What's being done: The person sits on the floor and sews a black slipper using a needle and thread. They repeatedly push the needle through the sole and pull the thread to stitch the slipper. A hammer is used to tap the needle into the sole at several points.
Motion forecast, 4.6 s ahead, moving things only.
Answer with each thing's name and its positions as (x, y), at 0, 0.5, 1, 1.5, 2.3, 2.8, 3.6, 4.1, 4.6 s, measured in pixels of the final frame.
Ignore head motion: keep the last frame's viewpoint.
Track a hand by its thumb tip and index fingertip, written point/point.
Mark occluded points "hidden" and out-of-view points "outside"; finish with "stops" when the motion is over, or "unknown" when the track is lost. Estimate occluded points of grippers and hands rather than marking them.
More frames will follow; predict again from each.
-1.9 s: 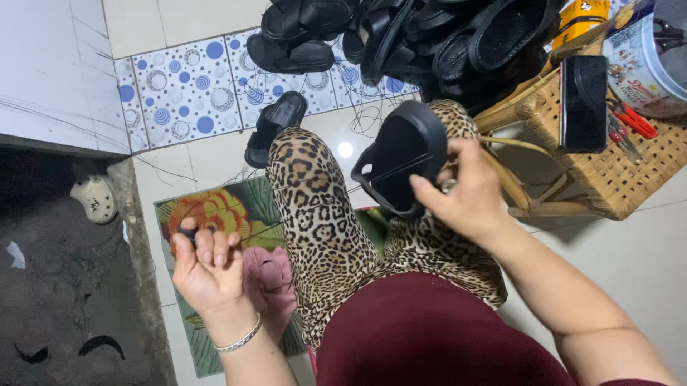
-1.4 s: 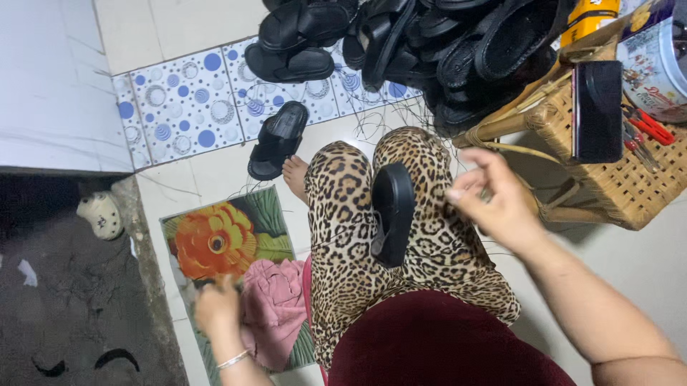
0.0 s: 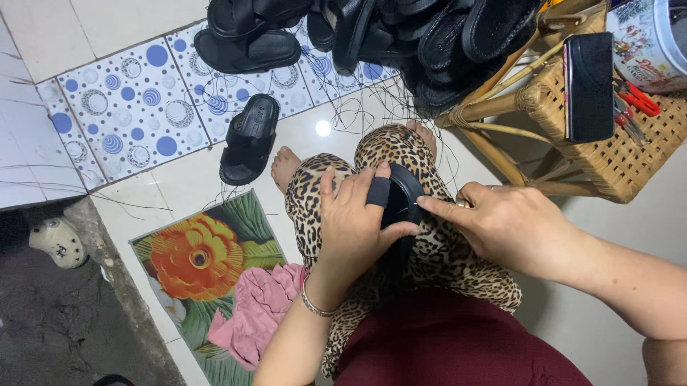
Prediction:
stitching awl needle: (445, 204) (420, 204) (424, 205) (425, 206) (422, 211) (413, 210) (423, 207) (428, 210) (505, 199)
black thread: hidden hidden (390, 218) (393, 217) (385, 226) (354, 225) (386, 218) (389, 217) (433, 207)
left hand: (424, 235)/(385, 171) (420, 236)/(386, 166) (402, 235)/(398, 226) (383, 218)/(391, 212) (375, 222)/(372, 223) (275, 233)/(274, 202) (394, 224)/(389, 243) (393, 221)/(386, 200) (387, 217)/(381, 191)
right hand: (471, 235)/(425, 207) (427, 214)/(427, 214) (425, 218)/(420, 203) (425, 217)/(418, 202) (429, 225)/(420, 210) (424, 221)/(416, 207) (425, 218)/(427, 205) (426, 221)/(420, 205) (516, 214)/(475, 198)

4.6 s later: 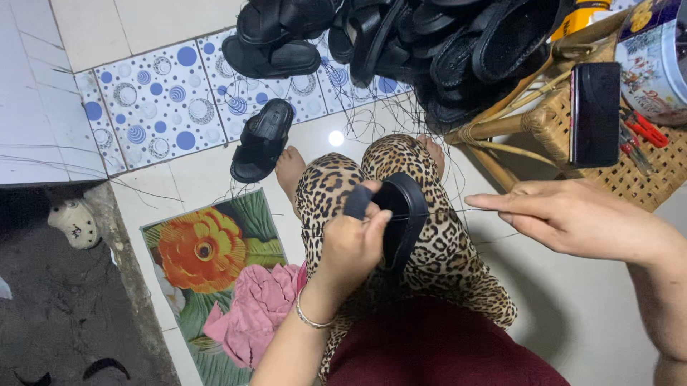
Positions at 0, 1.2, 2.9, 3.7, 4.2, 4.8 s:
black slipper: (400, 223) (399, 221) (388, 221) (391, 208) (390, 195) (388, 222)
stitching awl needle: (500, 211) (455, 243) hidden (438, 215) (456, 218) (425, 215)
black thread: (429, 213) (430, 203) (458, 241) (405, 212) (415, 216) (340, 219)
left hand: (384, 219)/(380, 194) (378, 204)/(382, 195) (369, 243)/(373, 220) (385, 213)/(370, 248) (420, 232)/(415, 211) (291, 203)/(281, 195)
right hand: (510, 226)/(472, 208) (447, 207)/(445, 232) (671, 146)/(678, 150) (406, 211)/(431, 228) (412, 223)/(423, 228) (443, 233)/(414, 215)

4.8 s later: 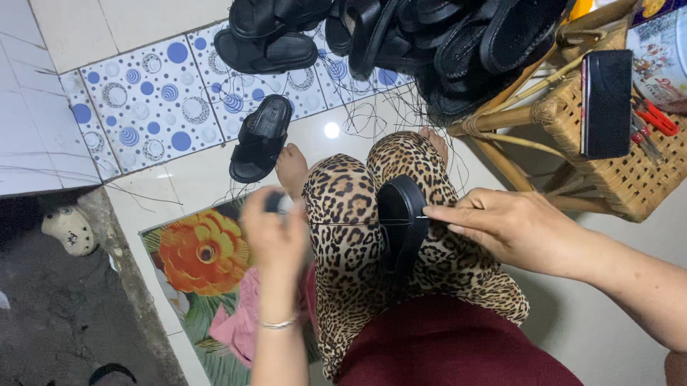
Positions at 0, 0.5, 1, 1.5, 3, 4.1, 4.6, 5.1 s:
black slipper: (401, 227) (404, 216) (403, 219) (405, 215) (407, 224) (415, 221) (408, 223) (409, 226)
stitching awl needle: (440, 219) (459, 208) (413, 206) (431, 212) (429, 214) (427, 213) (521, 205) (488, 245)
black thread: (349, 223) (399, 216) (371, 222) (342, 228) (397, 217) (408, 214) (432, 213) (413, 220)
left hand: (298, 208)/(287, 200) (418, 233)/(393, 187) (418, 229)/(392, 179) (423, 253)/(411, 259) (393, 226)/(373, 214) (420, 219)/(413, 222) (369, 206)/(376, 208) (390, 203)/(390, 201)
right hand: (459, 237)/(429, 219) (473, 234)/(429, 212) (425, 218)/(427, 210) (433, 224)/(429, 210) (437, 226)/(433, 219) (437, 224)/(438, 219) (518, 225)/(488, 195) (464, 229)/(478, 253)

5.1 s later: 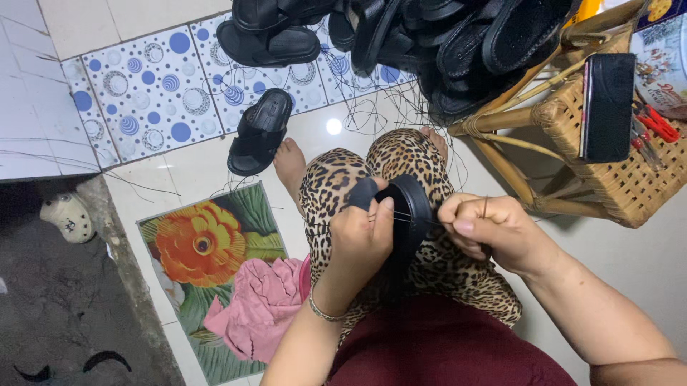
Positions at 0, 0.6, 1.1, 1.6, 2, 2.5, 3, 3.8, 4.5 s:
black slipper: (406, 223) (401, 219) (401, 219) (400, 218) (398, 211) (394, 210) (397, 227) (389, 213) (401, 211)
stitching awl needle: (483, 244) hidden hidden (466, 216) (469, 222) (475, 232) hidden hidden (440, 224)
black thread: (410, 217) (449, 193) (393, 215) (458, 197) (455, 184) (484, 207) (336, 231) (323, 247) (397, 228)
left hand: (388, 199)/(388, 197) (326, 207)/(331, 204) (356, 228)/(345, 235) (395, 217)/(370, 245) (393, 213)/(377, 248) (416, 252)/(415, 242) (269, 228)/(253, 222) (252, 291)/(254, 287) (418, 248)/(386, 188)
right hand: (460, 228)/(474, 252) (508, 153)/(505, 171) (546, 138)/(554, 130) (434, 223)/(430, 232) (433, 187)/(433, 212) (421, 243)/(420, 249) (394, 245)/(407, 176) (403, 226)/(403, 184) (459, 243)/(435, 223)

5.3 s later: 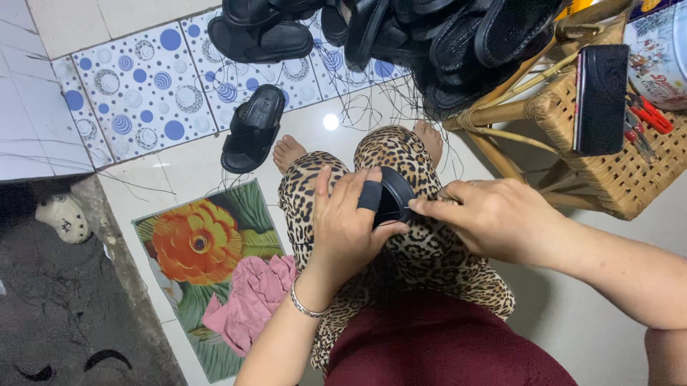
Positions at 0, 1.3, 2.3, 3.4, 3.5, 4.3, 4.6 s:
black slipper: (393, 199) (386, 195) (391, 210) stops
stitching awl needle: (438, 202) (417, 209) (484, 199) (461, 246) (460, 254) (462, 256) (465, 218)
black thread: hidden (397, 216) (415, 211) (423, 209) stops
left hand: (411, 231)/(380, 174) (389, 251)/(388, 250) (368, 219)/(367, 188) (372, 227)/(361, 203) (374, 228)/(364, 204) (320, 230)/(359, 195) (313, 226)/(366, 199)
right hand: (448, 217)/(424, 217) (423, 221)/(418, 206) (466, 223)/(446, 191) (435, 217)/(427, 217) (445, 208)/(435, 209) (435, 213)/(433, 221) (434, 211)/(431, 219)

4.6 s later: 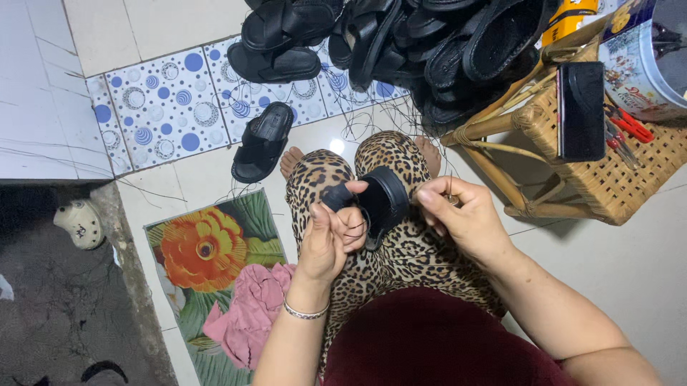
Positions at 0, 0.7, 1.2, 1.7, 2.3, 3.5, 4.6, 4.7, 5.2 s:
stitching awl needle: (451, 204) (450, 227) (448, 230) (442, 238) (495, 182) (438, 193) (421, 200) (419, 201) (410, 202)
black thread: (414, 197) (417, 193) (413, 193) (408, 202) (426, 183) (409, 187) (313, 227) (327, 225) (373, 208)
left hand: (313, 210)/(362, 189) (365, 227)/(363, 194) (361, 235)/(360, 193) (332, 229)/(334, 200) (302, 209)/(309, 194) (380, 205)/(359, 241) (218, 232)/(205, 241) (244, 216)/(238, 212) (393, 225)/(364, 179)
right hand: (422, 197)/(421, 206) (437, 186)/(432, 200) (427, 198)/(421, 201) (436, 202)/(427, 207) (475, 162)/(472, 176) (402, 193)/(430, 209) (450, 213)/(419, 175) (439, 222)/(406, 197) (433, 219)/(401, 204)

